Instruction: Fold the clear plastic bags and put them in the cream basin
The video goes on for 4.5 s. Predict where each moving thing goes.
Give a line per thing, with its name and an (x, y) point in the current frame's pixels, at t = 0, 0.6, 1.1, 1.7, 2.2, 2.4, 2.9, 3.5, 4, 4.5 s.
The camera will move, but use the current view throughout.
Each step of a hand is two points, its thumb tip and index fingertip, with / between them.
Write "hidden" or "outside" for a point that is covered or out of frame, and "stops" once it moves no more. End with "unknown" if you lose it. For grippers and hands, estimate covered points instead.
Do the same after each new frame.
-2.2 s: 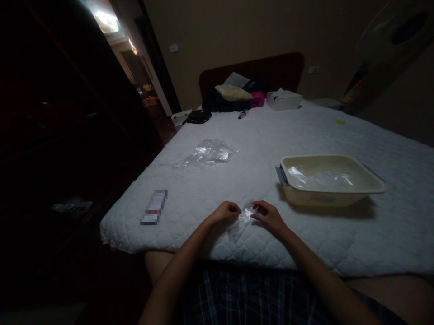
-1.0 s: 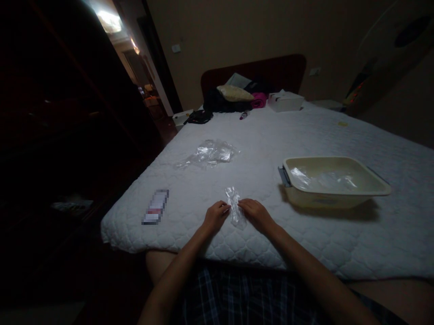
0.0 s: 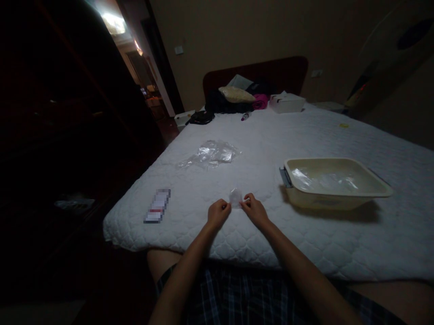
small clear plastic bag: (236, 200) (235, 201) (235, 201) (233, 200) (233, 199) (233, 198) (233, 199) (236, 199) (242, 204) (244, 207)
left hand: (230, 203)/(228, 209) (230, 203)/(229, 207) (231, 203)/(229, 207) (231, 203)/(229, 207) (231, 202)/(229, 207) (231, 203)/(229, 207) (229, 206)/(232, 197) (231, 205)/(234, 201) (236, 197)/(236, 200) (239, 202)/(239, 203)
right hand: (241, 202)/(243, 200) (241, 203)/(241, 201) (241, 202)/(242, 201) (239, 204)/(240, 202) (238, 209)/(236, 205) (239, 210)/(233, 204) (240, 209)/(236, 201) (241, 205)/(241, 193) (257, 194)/(249, 195) (246, 201)/(245, 198)

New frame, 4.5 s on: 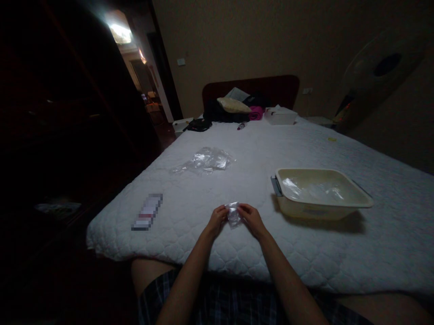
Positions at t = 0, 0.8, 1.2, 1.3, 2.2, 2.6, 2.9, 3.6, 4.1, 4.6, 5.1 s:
small clear plastic bag: (233, 214) (288, 183) (331, 182) (328, 186) (312, 192) (318, 192) stops
left hand: (230, 210)/(231, 211) (227, 207)/(230, 210) (229, 209)/(231, 213) (229, 209)/(231, 213) (232, 211)/(233, 216) (231, 211)/(233, 215) (232, 211)/(233, 215) (215, 203)/(219, 208) (203, 177)/(195, 171) (216, 158)/(203, 151) (215, 164)/(213, 163)
right hand: (238, 209)/(237, 206) (290, 178)/(289, 175) (335, 177)/(336, 176) (336, 181)/(336, 176) (319, 193)/(316, 191) (322, 192)/(315, 192) (314, 177)/(308, 178) (228, 203)/(225, 197) stops

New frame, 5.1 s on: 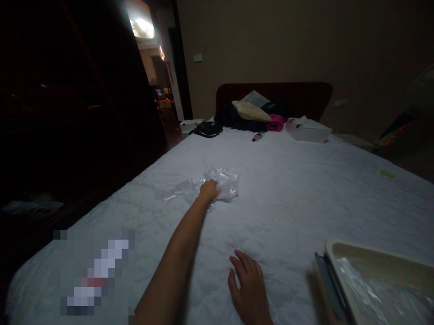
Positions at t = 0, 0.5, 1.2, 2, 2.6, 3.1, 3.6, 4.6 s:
large clear plastic bag: hidden hidden (185, 235) (189, 224) outside outside outside outside
pile of clear plastic bags: (212, 187) (195, 231) outside stops
left hand: (220, 189)/(218, 185) (208, 236)/(205, 226) (213, 246)/(198, 222) (184, 225)/(192, 220) outside/(225, 313) (215, 301)/(224, 300) (207, 295)/(217, 274) (200, 287)/(206, 284)
right hand: (233, 271)/(230, 258) (237, 268)/(234, 258) (243, 264)/(246, 257) (244, 273)/(241, 263) (278, 302)/(259, 278) (258, 324)/(254, 314) (272, 312)/(242, 311) (283, 320)/(277, 309)

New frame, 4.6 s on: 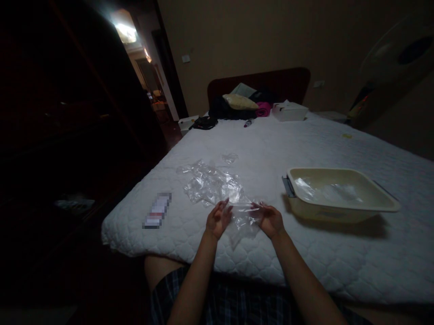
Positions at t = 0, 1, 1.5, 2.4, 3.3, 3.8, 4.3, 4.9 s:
large clear plastic bag: (243, 222) (253, 228) (245, 251) (252, 237) (258, 234) stops
left hand: (219, 206)/(222, 203) (233, 210)/(233, 208) (242, 233)/(253, 223) (231, 214)/(230, 216) (232, 216)/(230, 218) (231, 216)/(229, 217) (222, 214)/(223, 213) (227, 223)/(229, 223)
right hand: (264, 207)/(261, 204) (274, 216)/(276, 213) (265, 226)/(258, 213) (260, 203)/(260, 204) (268, 199)/(266, 199) (230, 240)/(229, 240) (229, 240)/(227, 242) (235, 221)/(233, 224)

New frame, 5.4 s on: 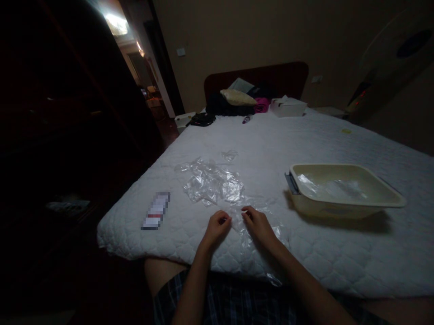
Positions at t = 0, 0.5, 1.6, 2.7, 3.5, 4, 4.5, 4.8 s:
left hand: (230, 218)/(230, 222) (231, 218)/(230, 223) (229, 226)/(236, 224) (233, 232)/(240, 225) (242, 237)/(246, 228) (238, 234)/(243, 221) (238, 233)/(242, 225) (237, 233)/(241, 232)
right hand: (244, 214)/(241, 211) (240, 220)/(236, 219) (248, 214)/(243, 210) (247, 241)/(244, 240) (251, 231)/(253, 231) (250, 213)/(251, 214) (250, 218)/(252, 221) (250, 220)/(251, 229)

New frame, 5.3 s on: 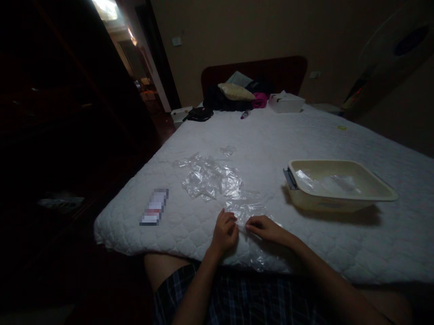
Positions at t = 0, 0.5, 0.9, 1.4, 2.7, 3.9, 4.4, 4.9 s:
large clear plastic bag: (254, 231) (253, 231) (252, 232) (249, 231) (251, 226) (246, 223) (244, 219) (244, 218)
right hand: (246, 227)/(247, 232) (246, 215)/(245, 214) (244, 211)/(243, 210) (242, 209)/(240, 208) (247, 249)/(246, 244) (252, 215)/(249, 213) (252, 212)/(248, 203) (249, 207)/(248, 197)

